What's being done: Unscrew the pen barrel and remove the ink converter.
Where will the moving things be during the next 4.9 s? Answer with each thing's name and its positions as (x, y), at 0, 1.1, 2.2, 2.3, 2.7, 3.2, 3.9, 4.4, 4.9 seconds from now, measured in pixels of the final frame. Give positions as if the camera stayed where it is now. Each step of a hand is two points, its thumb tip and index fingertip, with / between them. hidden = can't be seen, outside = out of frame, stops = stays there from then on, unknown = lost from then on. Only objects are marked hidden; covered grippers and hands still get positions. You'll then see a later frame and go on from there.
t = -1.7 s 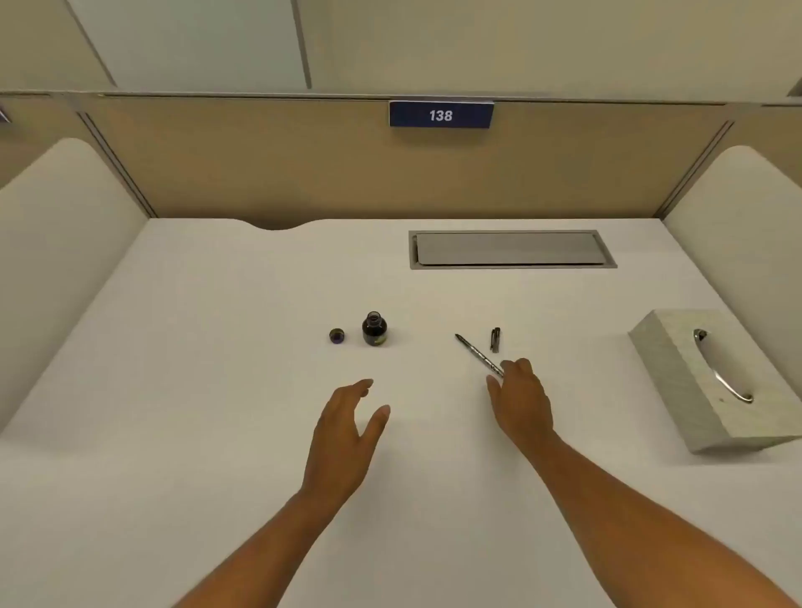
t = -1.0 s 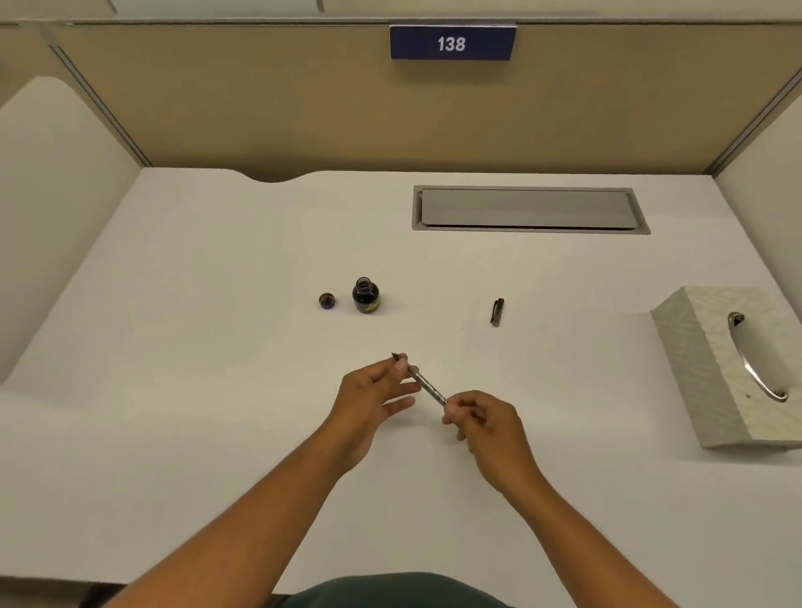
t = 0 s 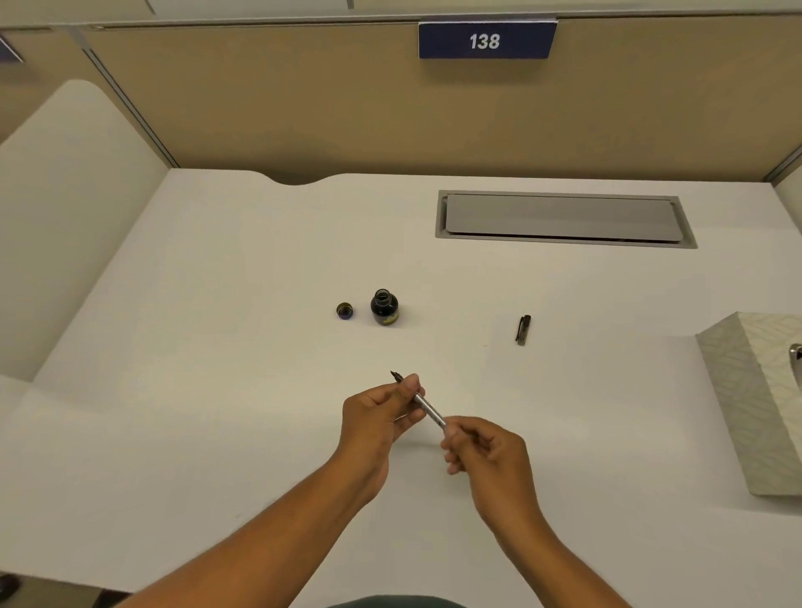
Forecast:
silver patterned pen barrel: (434, 415) (436, 414) (410, 419) (401, 420) (375, 408) (354, 387) (340, 384) stops
black pen nib section with red-tipped ink converter: (405, 385) (404, 384) (378, 383) (366, 384) (341, 374) (318, 352) (306, 346) stops
left hand: (414, 380)/(423, 391) (413, 378)/(422, 388) (388, 386)/(401, 398) (377, 385)/(392, 399) (354, 374)/(367, 390) (328, 352)/(339, 369) (320, 349)/(328, 360) stops
right hand: (453, 427)/(444, 426) (454, 420)/(441, 423) (430, 433)/(418, 442) (412, 437)/(414, 433) (378, 425)/(381, 418) (371, 388)/(357, 392) (332, 395)/(343, 380) (362, 385)/(348, 399) (352, 395)/(349, 385)

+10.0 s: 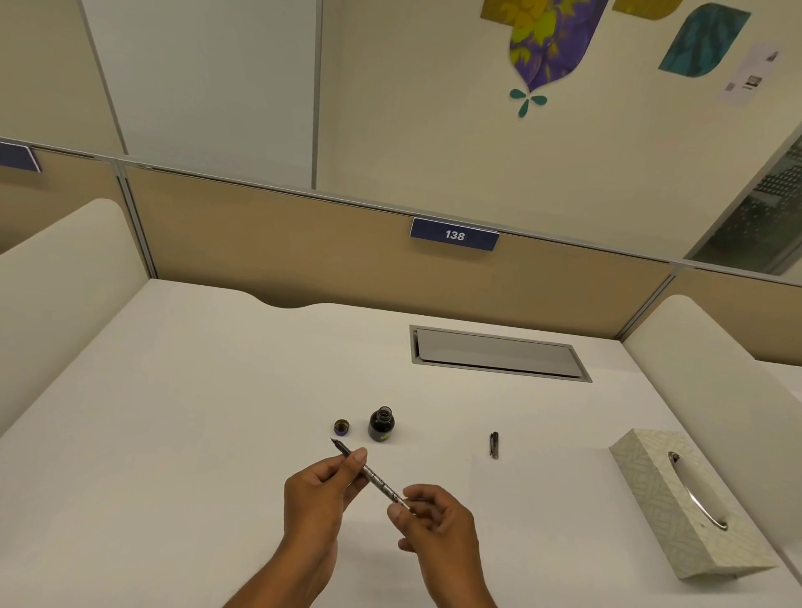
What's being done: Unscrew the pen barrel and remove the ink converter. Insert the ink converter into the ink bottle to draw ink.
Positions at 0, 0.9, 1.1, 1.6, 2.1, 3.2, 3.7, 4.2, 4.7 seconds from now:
silver patterned pen barrel: (386, 489) (440, 501) (460, 498) (459, 495) hidden (462, 497) stops
black pen nib section with red-tipped ink converter: (347, 454) (340, 459) (351, 467) (380, 477) (422, 458) (399, 399) (392, 407) stops
left hand: (364, 454)/(367, 464) (339, 444)/(341, 452) (349, 451)/(351, 458) (379, 464)/(380, 467) (420, 446)/(424, 458) (399, 408)/(386, 394) (394, 409)/(389, 407) stops
right hand: (393, 510)/(399, 501) (450, 524)/(455, 520) (468, 517)/(472, 515) (470, 510)/(479, 501) (455, 470)/(452, 471) (415, 378)/(413, 383) (406, 386)/(401, 386) (412, 394)/(414, 394) (406, 386)/(413, 391)

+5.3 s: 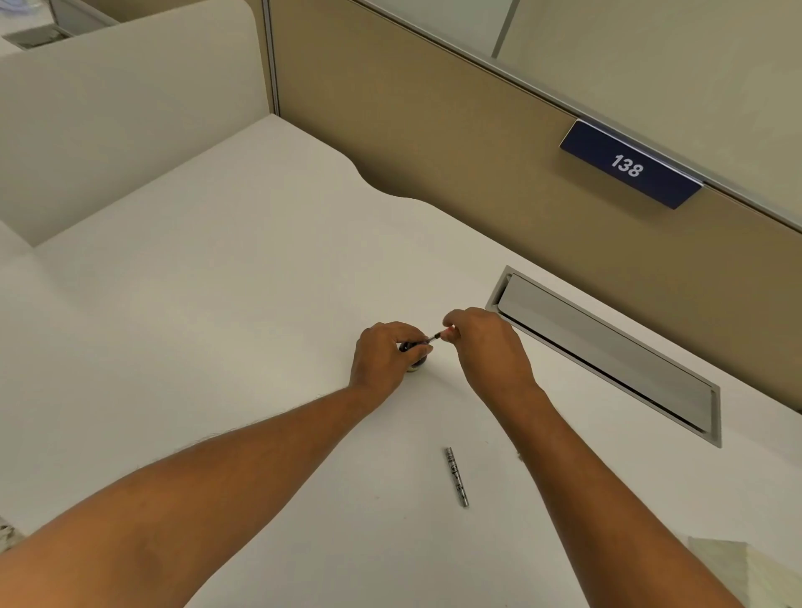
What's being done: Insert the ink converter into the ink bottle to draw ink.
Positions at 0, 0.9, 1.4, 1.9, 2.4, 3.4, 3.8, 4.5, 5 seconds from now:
right hand: (450, 329)/(454, 330) (451, 326)/(456, 335) (452, 343)/(446, 329) (460, 341)/(449, 327) (460, 343)/(453, 333) (458, 333)/(455, 333) (457, 333)/(454, 328) (461, 336)/(458, 333) (445, 330)/(455, 328)

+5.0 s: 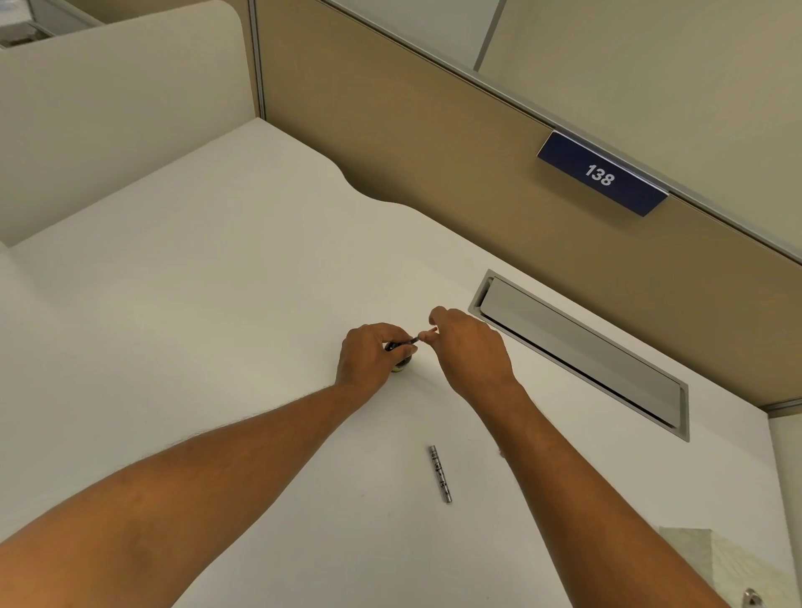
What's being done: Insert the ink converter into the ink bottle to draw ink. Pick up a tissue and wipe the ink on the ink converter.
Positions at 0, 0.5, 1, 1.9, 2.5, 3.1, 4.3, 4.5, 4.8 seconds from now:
black pen nib section with red-tipped ink converter: (409, 342) (411, 340) (411, 341) (401, 318) (520, 433) (653, 558) (629, 558) (560, 515) (493, 467)
white paper tissue: hidden hidden hidden hidden hidden hidden outside (613, 569) (521, 531)
left hand: (410, 347)/(408, 344) (411, 347)/(409, 344) (411, 347)/(410, 344) (413, 325)/(410, 320) (538, 449)/(529, 443) (678, 578)/(663, 567) (665, 585)/(637, 553) (587, 535)/(574, 519) (510, 480)/(506, 480)
right hand: (429, 330)/(439, 328) (433, 332)/(439, 334) (437, 332)/(441, 337) (465, 398)/(463, 377) (607, 605)/(601, 581) outside outside outside/(663, 568) (588, 534)/(551, 528)

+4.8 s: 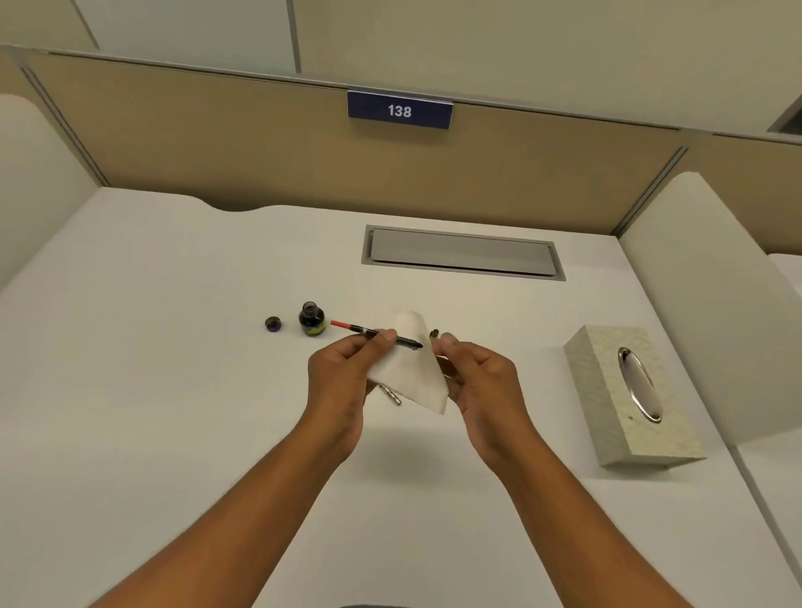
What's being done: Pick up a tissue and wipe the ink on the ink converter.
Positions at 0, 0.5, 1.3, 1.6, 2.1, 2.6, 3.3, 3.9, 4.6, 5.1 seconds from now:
black pen nib section with red-tipped ink converter: (377, 335) (300, 317) (278, 313) (281, 320) (271, 312) (274, 318) (266, 316) (259, 310) (261, 315) (252, 312)
white paper tissue: (411, 364) (335, 354) (314, 340) (313, 343) (319, 317) (316, 317) (301, 312) (292, 324) (293, 329) (283, 327)
left hand: (390, 336)/(392, 340) (322, 320)/(328, 327) (281, 309)/(296, 312) (288, 320)/(296, 318) (289, 316)/(301, 312) (289, 323)/(292, 315) (270, 314)/(283, 312) (274, 317)/(283, 311) (274, 323)/(285, 314) (266, 314)/(283, 314)
right hand: (448, 340)/(428, 351) (343, 332)/(340, 326) (328, 322)/(332, 317) (333, 324)/(324, 303) (316, 328)/(311, 315) (314, 327)/(312, 324) (308, 328)/(317, 306) (300, 321)/(305, 309) (299, 322)/(298, 314) (292, 322)/(289, 312)

